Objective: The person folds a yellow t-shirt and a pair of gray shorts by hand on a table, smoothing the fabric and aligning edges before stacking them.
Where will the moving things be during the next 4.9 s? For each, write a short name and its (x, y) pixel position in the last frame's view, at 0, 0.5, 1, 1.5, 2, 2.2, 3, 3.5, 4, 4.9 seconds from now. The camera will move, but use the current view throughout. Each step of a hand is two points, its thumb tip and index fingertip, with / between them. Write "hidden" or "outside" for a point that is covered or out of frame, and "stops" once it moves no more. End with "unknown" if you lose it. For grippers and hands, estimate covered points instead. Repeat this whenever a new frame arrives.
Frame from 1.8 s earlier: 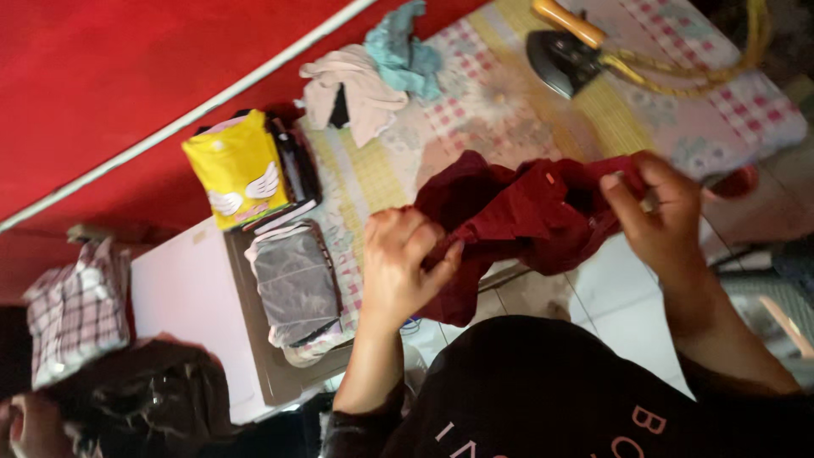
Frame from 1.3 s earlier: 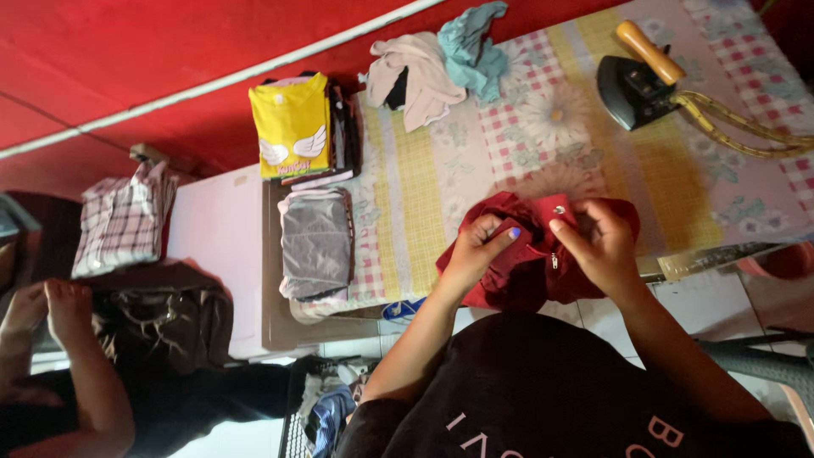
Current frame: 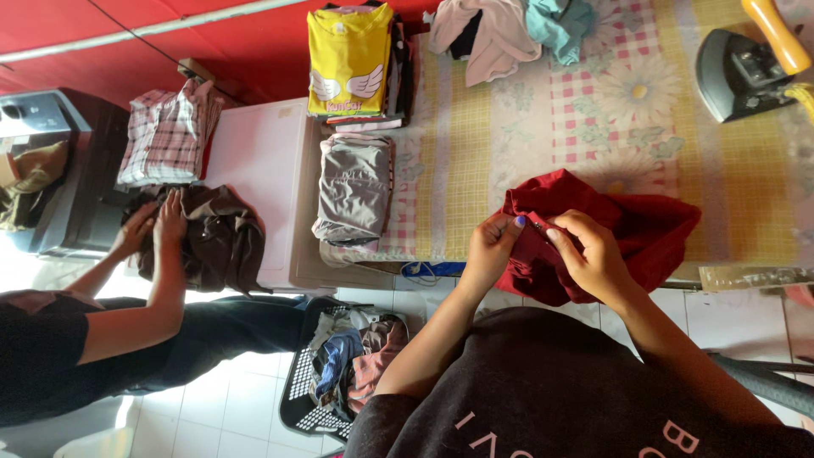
dark red pleated skirt: (591, 229) (578, 233) (581, 229) (573, 235) (555, 265) (515, 254) (533, 249) (588, 72) (602, 78) (572, 169)
left hand: (523, 217)/(523, 233) (496, 222)/(499, 239) (495, 223)/(489, 238) (500, 237)/(488, 249) (492, 279)/(486, 270) (461, 263)/(456, 249) (398, 287)/(399, 266) (491, 64)/(484, 47) (484, 50)/(484, 38) (513, 110)/(501, 99)
right hand: (550, 232)/(551, 224) (517, 238)/(516, 226) (508, 243)/(506, 236) (504, 257)/(509, 247) (527, 272)/(517, 259) (545, 263)/(564, 250) (658, 247)/(682, 233) (725, 112)/(752, 98) (710, 67)/(716, 51) (590, 101)/(599, 87)

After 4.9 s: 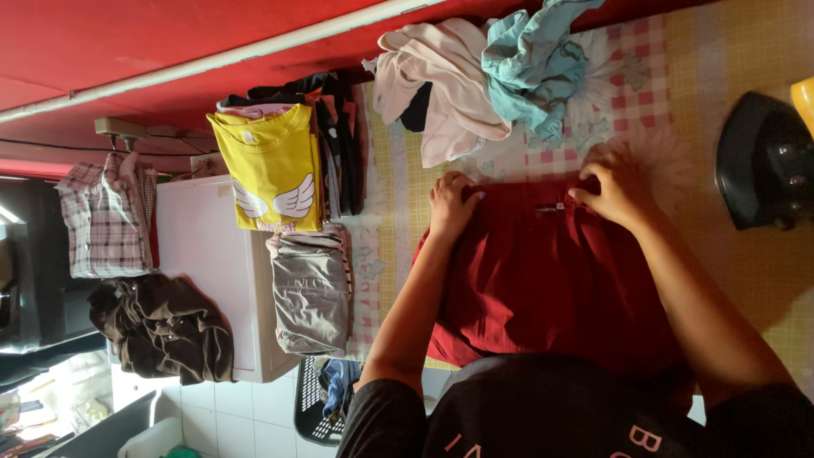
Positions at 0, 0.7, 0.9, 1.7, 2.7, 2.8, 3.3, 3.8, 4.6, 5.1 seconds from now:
dark red pleated skirt: (553, 280) (516, 404) outside outside outside outside outside outside (679, 414) (586, 333)
left hand: (482, 197)/(467, 182) (509, 381)/(509, 367) (490, 440)/(496, 425) outside outside outside outside outside (489, 335)/(513, 338) (422, 308)/(433, 302)
right hand: (572, 193)/(584, 177) (523, 391)/(529, 375) outside/(513, 451) outside outside outside outside outside outside/(587, 451) (487, 412)/(484, 392)

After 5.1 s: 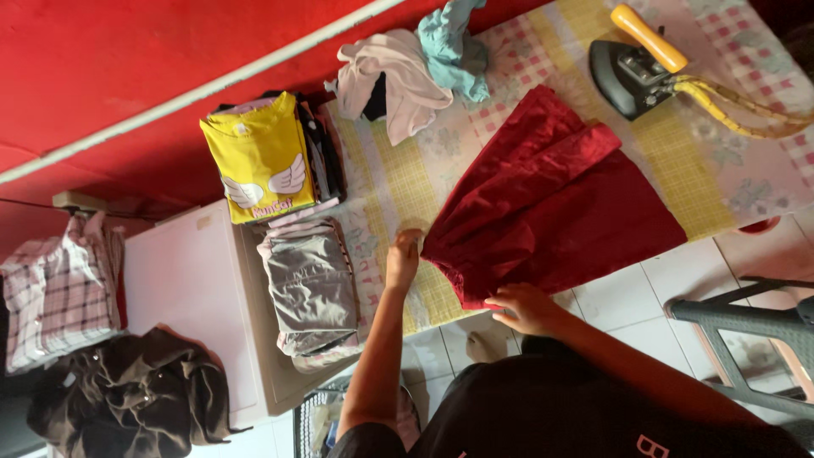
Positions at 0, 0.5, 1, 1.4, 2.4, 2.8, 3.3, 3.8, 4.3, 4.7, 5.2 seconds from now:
dark red pleated skirt: (553, 210) (539, 191) (546, 178) (540, 178) (510, 175) (520, 176) (526, 175) (527, 174) (517, 190) (525, 185) (536, 172)
left hand: (417, 242)/(425, 232) (442, 226)/(426, 220) (433, 226)/(427, 223) (434, 222)/(427, 224) (449, 212)/(425, 199) (443, 223)/(423, 209) (443, 227)/(423, 214) (441, 224)/(422, 213) (462, 230)/(438, 214) (468, 261)/(441, 246) (453, 262)/(442, 268)
right hand: (498, 316)/(489, 301) (582, 120)/(584, 113) (577, 104)/(582, 104) (537, 97)/(536, 76) (492, 130)/(489, 102) (518, 135)/(517, 109) (492, 209)/(480, 180) (488, 217)/(477, 190) (539, 193)/(544, 169) (614, 197)/(624, 166) (648, 174)/(658, 171)

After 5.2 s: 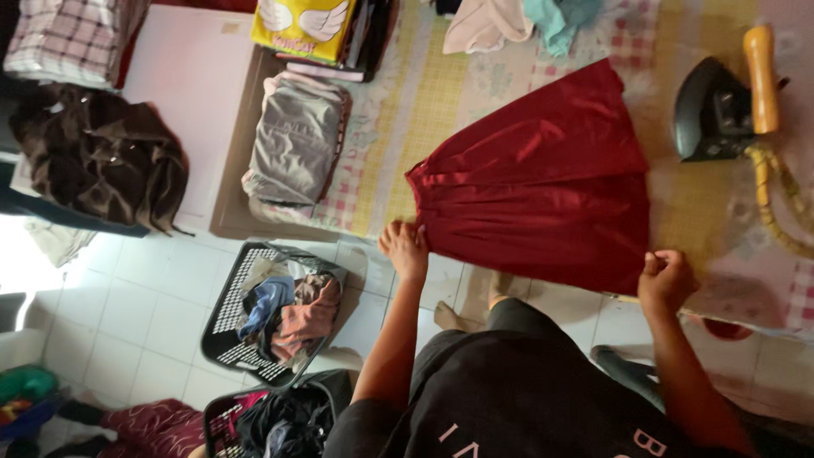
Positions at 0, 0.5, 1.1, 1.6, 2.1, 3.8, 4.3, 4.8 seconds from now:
dark red pleated skirt: (547, 188) (549, 194) (544, 192) (525, 163) (477, 163) (478, 151) (489, 161) (467, 153)
left hand: (423, 227)/(411, 226) (431, 197)/(412, 192) (420, 199)/(408, 199) (414, 166)/(403, 155) (409, 169)/(398, 161) (374, 180)/(364, 169) (380, 180)/(368, 176) (380, 175)/(364, 172)
right hand: (644, 249)/(654, 251) (635, 177)/(649, 166) (643, 174)/(644, 167) (448, 159)/(449, 137) unknown

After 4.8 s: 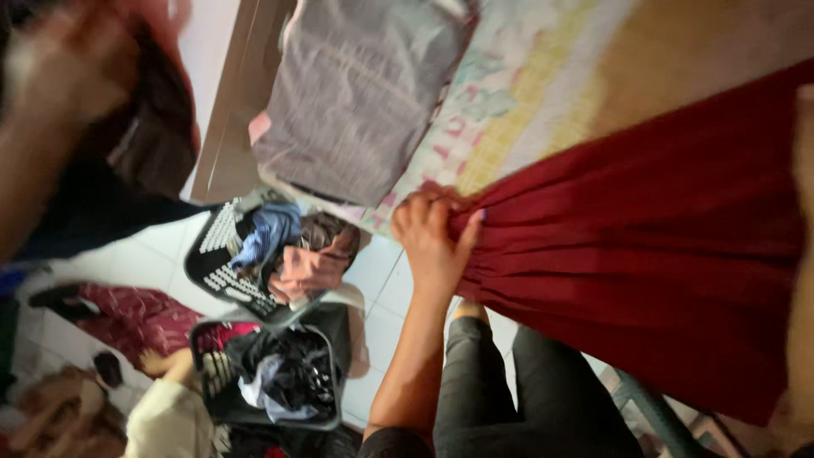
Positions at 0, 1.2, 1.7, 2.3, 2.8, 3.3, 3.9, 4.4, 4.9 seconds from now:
dark red pleated skirt: (649, 248) (595, 215) (600, 198) (538, 237) outside outside outside (625, 183) (600, 171)
left hand: (476, 217)/(453, 209) (413, 238)/(402, 244) (421, 274)/(401, 254) (394, 284)/(395, 266) (472, 451)/(488, 417) outside (507, 295)/(545, 294) (447, 262)/(449, 246) (428, 236)/(413, 229)

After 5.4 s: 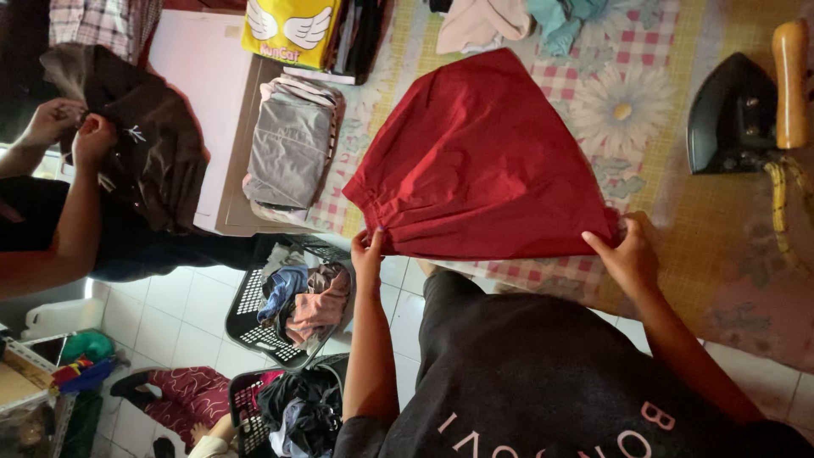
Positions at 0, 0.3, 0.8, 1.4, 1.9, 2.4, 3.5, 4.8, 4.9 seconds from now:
dark red pleated skirt: (477, 168) (477, 161) (559, 2) (512, 160) (506, 156) (513, 146) (501, 145) (500, 135) (509, 139)
left hand: (377, 231)/(368, 230) (377, 216)/(377, 214) (288, 78)/(289, 54) (414, 230)/(408, 227) (453, 197)/(425, 172) (430, 177)/(408, 154) (400, 173)/(385, 151) stops
right hand: (593, 234)/(621, 224) (608, 199)/(604, 188) outside/(790, 35) (642, 234)/(661, 224) (461, 207)/(460, 171) (487, 151)/(494, 127) (527, 40)/(538, 34) (501, 46)/(504, 36) (451, 109)/(450, 93)

